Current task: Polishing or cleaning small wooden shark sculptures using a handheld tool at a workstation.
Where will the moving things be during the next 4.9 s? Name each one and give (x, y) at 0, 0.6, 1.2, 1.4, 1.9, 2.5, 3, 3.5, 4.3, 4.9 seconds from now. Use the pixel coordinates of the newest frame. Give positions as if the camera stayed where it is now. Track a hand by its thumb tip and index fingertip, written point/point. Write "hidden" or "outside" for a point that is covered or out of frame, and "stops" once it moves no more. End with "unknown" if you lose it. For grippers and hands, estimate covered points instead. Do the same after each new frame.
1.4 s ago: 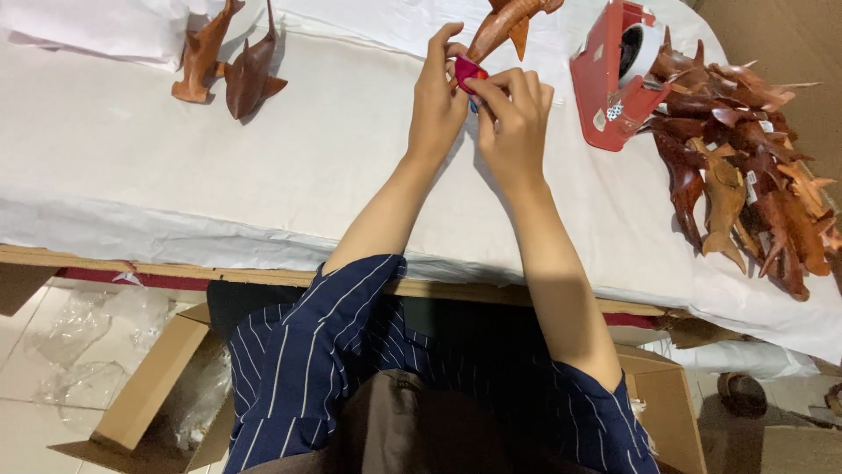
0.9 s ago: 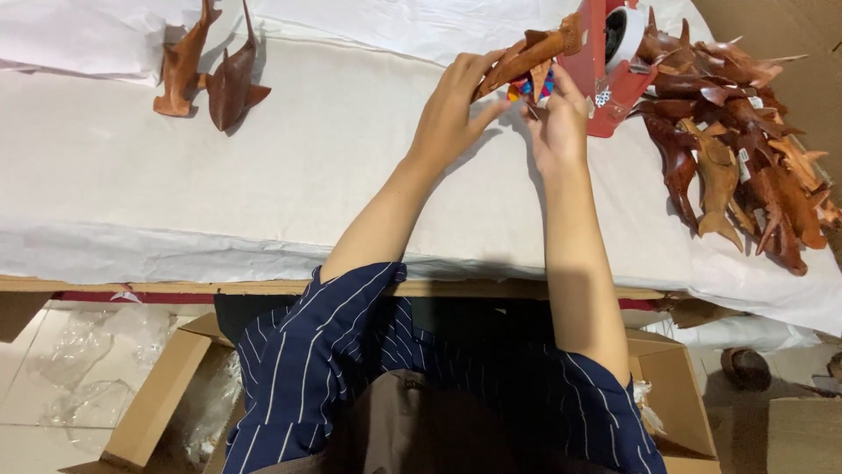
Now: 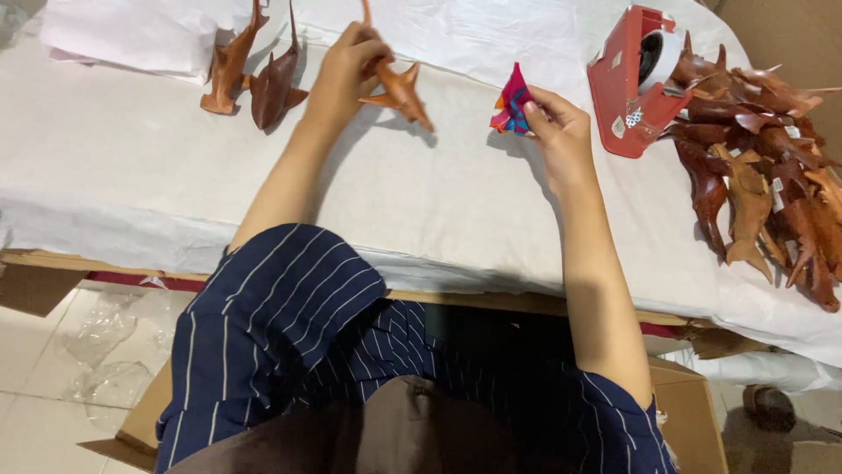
light brown wooden hammerhead shark: (393, 86) (356, 93) (353, 100) (354, 96) (322, 79) (332, 81) (198, 40) (177, 93) (200, 100) (197, 96)
left hand: (384, 72)/(392, 58) (326, 80)/(362, 61) (388, 95)/(351, 53) (381, 118)/(359, 78) (309, 79)/(324, 71) (323, 78)/(315, 80) (174, 30)/(181, 29) (157, 88)/(162, 87) (188, 98)/(189, 93) (184, 99)/(177, 99)
right hand: (524, 102)/(519, 86) (518, 106)/(516, 89) (523, 103)/(520, 88) (522, 102)/(516, 87) (522, 105)/(517, 89) (521, 108)/(517, 92) (521, 108)/(513, 93) (520, 110)/(514, 95) (515, 114)/(507, 100) (516, 114)/(507, 99)

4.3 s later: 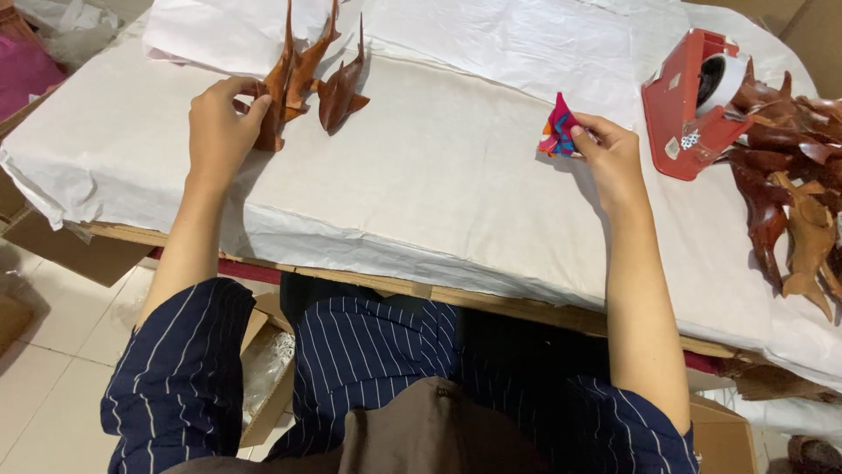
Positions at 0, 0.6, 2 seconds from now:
light brown wooden hammerhead shark: (274, 100) (272, 96) (286, 118)
pink multicolored polishing cloth: (558, 130) (557, 130) (743, 140)
left hand: (265, 97)/(266, 92) (261, 98)/(254, 98) (547, 153)/(542, 162)
right hand: (571, 129)/(564, 114) (573, 129)/(565, 114) (748, 111)/(760, 101)

